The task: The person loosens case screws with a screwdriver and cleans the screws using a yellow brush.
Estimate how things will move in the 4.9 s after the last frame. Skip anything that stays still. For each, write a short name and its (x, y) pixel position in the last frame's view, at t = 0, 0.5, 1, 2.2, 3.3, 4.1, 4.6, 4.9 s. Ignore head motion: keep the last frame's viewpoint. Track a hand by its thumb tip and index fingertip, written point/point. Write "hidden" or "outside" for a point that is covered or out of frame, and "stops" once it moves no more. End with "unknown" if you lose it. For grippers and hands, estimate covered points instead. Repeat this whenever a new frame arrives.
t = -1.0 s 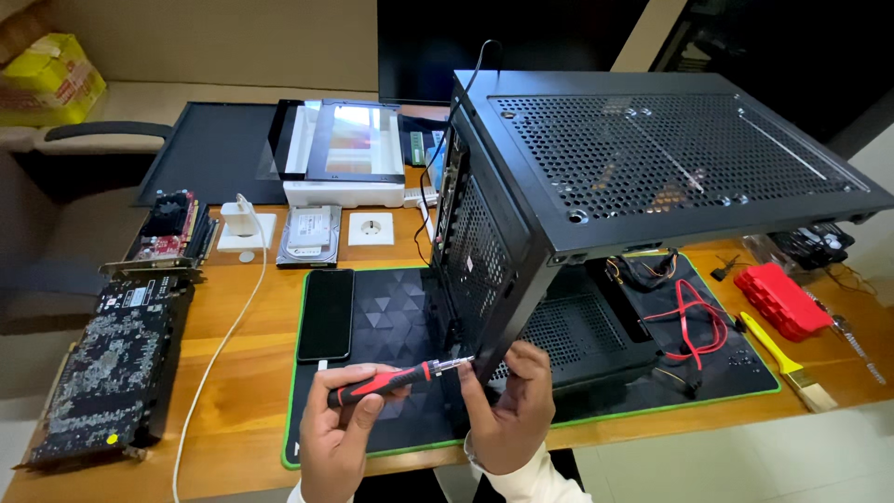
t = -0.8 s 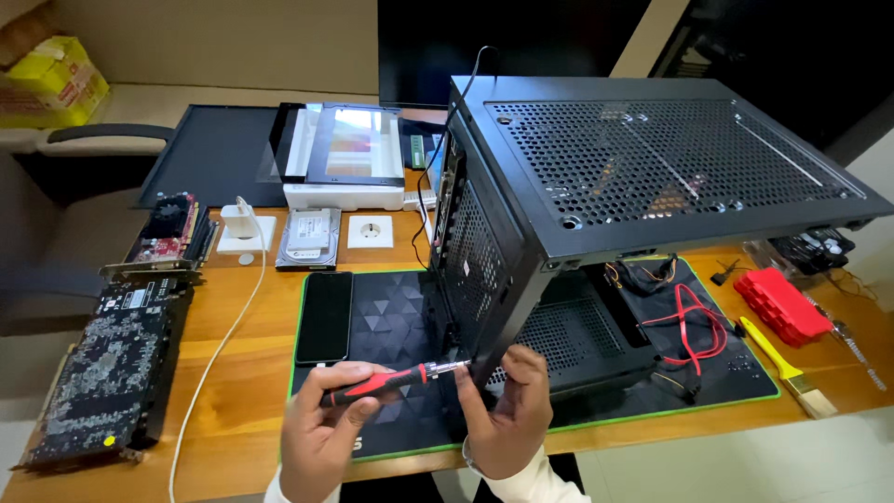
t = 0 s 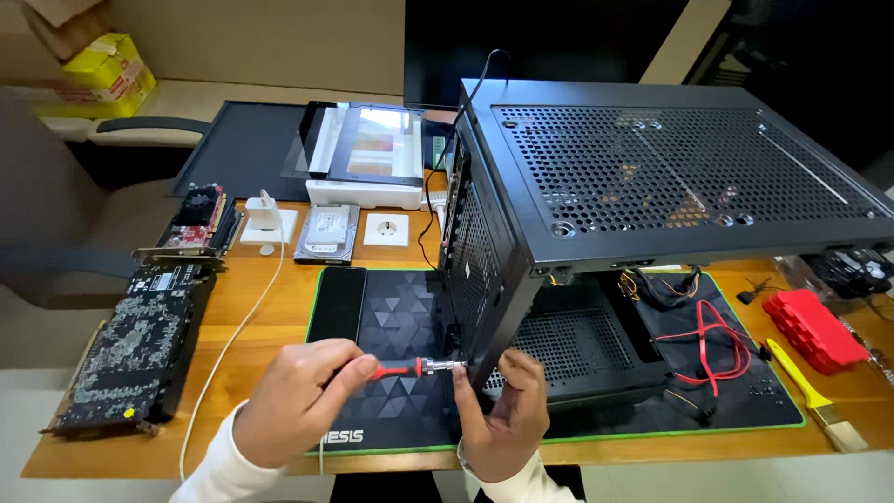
left hand: (370, 361)/(360, 383) (366, 385)/(361, 365) (370, 382)/(365, 357) (364, 370)/(348, 385) (393, 403)/(374, 365) (383, 376)/(365, 375) (390, 382)/(378, 367) (389, 376)/(376, 365)

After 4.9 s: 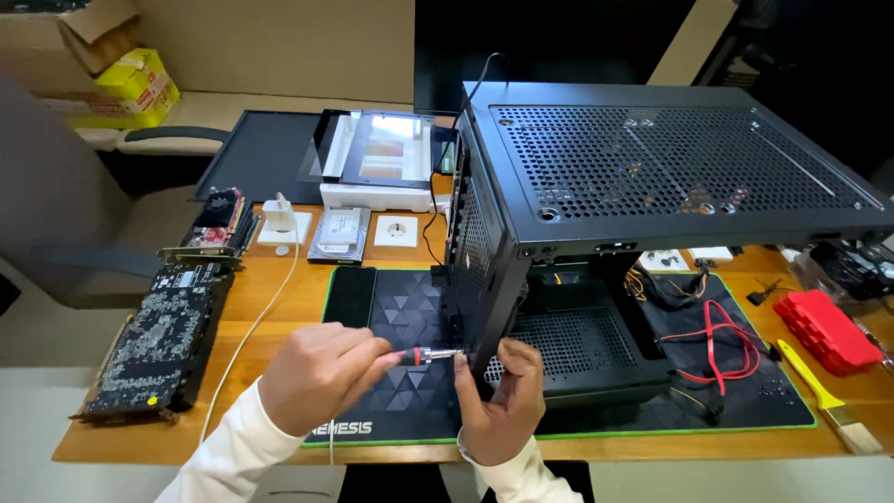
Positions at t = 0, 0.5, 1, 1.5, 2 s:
left hand: (394, 362)/(382, 352) (392, 359)/(384, 351) (401, 368)/(393, 344) stops

